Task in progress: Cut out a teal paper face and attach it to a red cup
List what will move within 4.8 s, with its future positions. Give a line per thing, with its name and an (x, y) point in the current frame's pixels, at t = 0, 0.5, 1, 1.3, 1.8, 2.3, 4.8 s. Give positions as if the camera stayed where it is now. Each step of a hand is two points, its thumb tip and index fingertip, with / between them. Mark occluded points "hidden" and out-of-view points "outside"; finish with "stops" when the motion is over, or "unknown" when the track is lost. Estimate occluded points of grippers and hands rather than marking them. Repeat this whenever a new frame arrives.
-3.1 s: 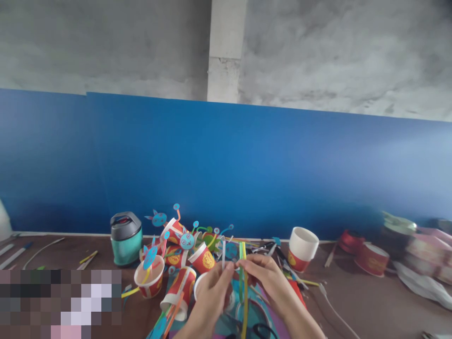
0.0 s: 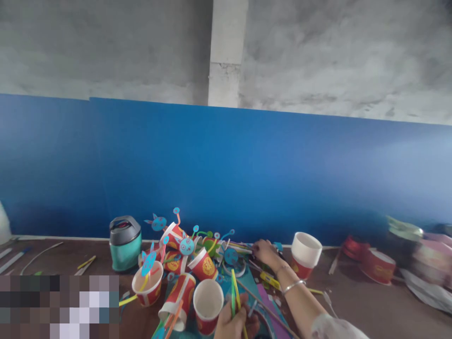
bundle of yellow and green straws: (236, 298) (239, 295) (236, 295) (234, 293) (218, 284) (212, 283) (232, 281)
thin white straw: hidden (246, 240) (243, 240) (247, 239) (251, 234) (227, 259) hidden
green straw with white tip: hidden hidden hidden hidden (269, 241) (250, 284) (254, 299)
left hand: (248, 302)/(243, 297) (252, 308)/(249, 294) (250, 303)/(246, 295) (246, 298)/(245, 290) (226, 273)/(222, 259) (216, 260)/(214, 254) (243, 276)/(247, 302)
right hand: (252, 249)/(253, 244) (248, 249)/(249, 245) (242, 251)/(242, 249) (243, 245)/(243, 242) (265, 243)/(262, 244) (232, 257)/(230, 264) (229, 262)/(237, 273)

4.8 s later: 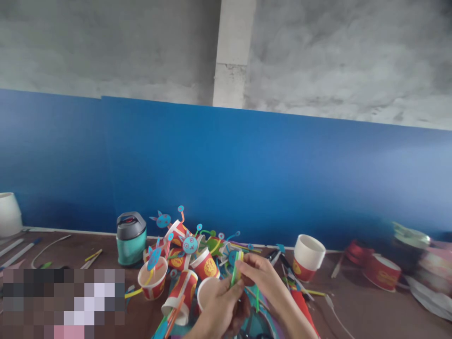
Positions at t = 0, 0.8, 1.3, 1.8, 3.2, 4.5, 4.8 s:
bundle of yellow and green straws: (236, 279) (243, 286) (241, 290) (235, 282) (235, 288) (210, 263) (213, 263)
clear tape roll: hidden hidden hidden hidden hidden (240, 283) (236, 268)
thin tape ring: hidden hidden hidden hidden hidden (253, 321) (234, 289)
left hand: (247, 274)/(250, 300) (247, 280)/(254, 282) (244, 275)/(253, 290) (244, 271)/(246, 288) (247, 274)/(248, 294) (223, 257)/(222, 261) (223, 263)/(223, 262)
right hand: (234, 261)/(240, 271) (243, 257)/(247, 271) (240, 261)/(237, 267) (239, 261)/(234, 248) (236, 259)/(228, 250) (240, 285)/(241, 293) (241, 267)/(237, 272)

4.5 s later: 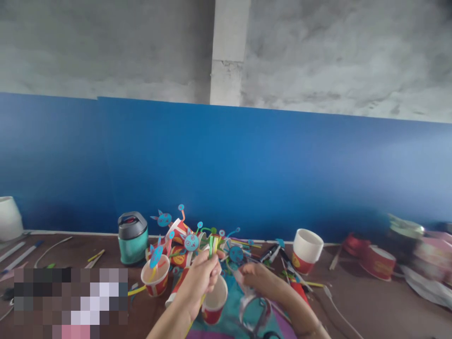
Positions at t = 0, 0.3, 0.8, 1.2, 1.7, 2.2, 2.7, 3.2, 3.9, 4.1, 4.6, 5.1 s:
bundle of yellow and green straws: (210, 259) (213, 259) (227, 270) (230, 270) (224, 261) (225, 264) (223, 265) (220, 259) (217, 258) (221, 266) (219, 259) (223, 266)
clear tape roll: (241, 278) (237, 263) (244, 252) (250, 253) (239, 268) (238, 271) (236, 271) (235, 268) (233, 273) (232, 274) (234, 270) (233, 274)
thin tape ring: (254, 313) (234, 283) (248, 297) (260, 309) (268, 316) stops
left hand: (223, 253)/(223, 257) (224, 258)/(224, 258) (238, 275)/(237, 272) (240, 277)/(237, 258) (235, 261)/(238, 266) (239, 267)/(240, 270) (240, 273)/(239, 275) (235, 266)/(237, 269) (231, 270)/(232, 269) (233, 278)/(233, 271) (232, 269)/(230, 267) (235, 274)/(234, 273)
right hand: (240, 279)/(241, 287) (241, 262)/(237, 266) (247, 248)/(242, 250) (254, 245)/(244, 250) (242, 260)/(238, 277) (239, 264)/(236, 282) (239, 272)/(238, 276) (240, 266)/(239, 280) (240, 275)/(233, 276) (232, 275)/(228, 280) (239, 272)/(233, 277) (234, 269)/(231, 282)

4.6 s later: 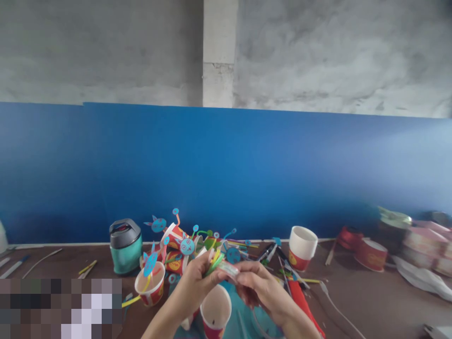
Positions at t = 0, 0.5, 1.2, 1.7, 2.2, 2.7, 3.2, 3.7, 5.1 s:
clear tape roll: (230, 272) (229, 276) (229, 271) (229, 273) (228, 271) (228, 271) (230, 273) (230, 267) (232, 262)
right hand: (235, 274)/(229, 280) (229, 271)/(227, 285) (234, 271)/(227, 284) (232, 272)/(228, 288) (236, 269)/(230, 284) (235, 266)/(228, 283) (229, 275)/(227, 287) (226, 273)/(222, 273) (230, 270)/(231, 250)

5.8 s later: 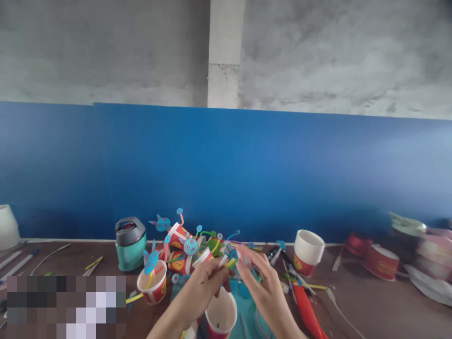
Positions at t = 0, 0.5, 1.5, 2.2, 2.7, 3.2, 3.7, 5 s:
bundle of yellow and green straws: (223, 268) (227, 276) (184, 265) (136, 249) (122, 261) (175, 266) (172, 268) (196, 253)
clear tape roll: (240, 261) (241, 264) hidden (234, 268) hidden hidden hidden (227, 264)
red paper cup with straws and teal face: hidden hidden (180, 309) (173, 303) (201, 238) (206, 234) (211, 235) (204, 237)
left hand: (230, 267)/(229, 287) (237, 276)/(231, 305) (196, 236)/(197, 244) (135, 229)/(144, 227) (121, 231)/(132, 226) (189, 235)/(192, 245) (185, 235)/(187, 242) (214, 249)/(211, 257)
right hand: (239, 264)/(235, 247) (237, 273)/(234, 249) (228, 295)/(220, 254) (196, 280)/(185, 264) (215, 225)/(215, 225) (213, 225)/(212, 224) (216, 219)/(217, 222) (224, 263)/(220, 243)

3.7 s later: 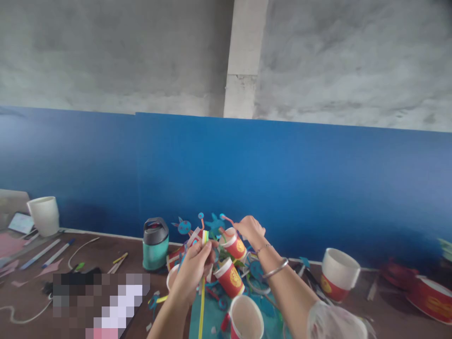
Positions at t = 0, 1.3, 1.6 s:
bundle of yellow and green straws: (203, 273) (227, 261) (235, 268)
left hand: (216, 241)/(216, 249) (246, 260)/(241, 267) (249, 268)/(246, 281)
right hand: (238, 227)/(239, 231) (254, 275)/(249, 253) (254, 279)/(248, 259)

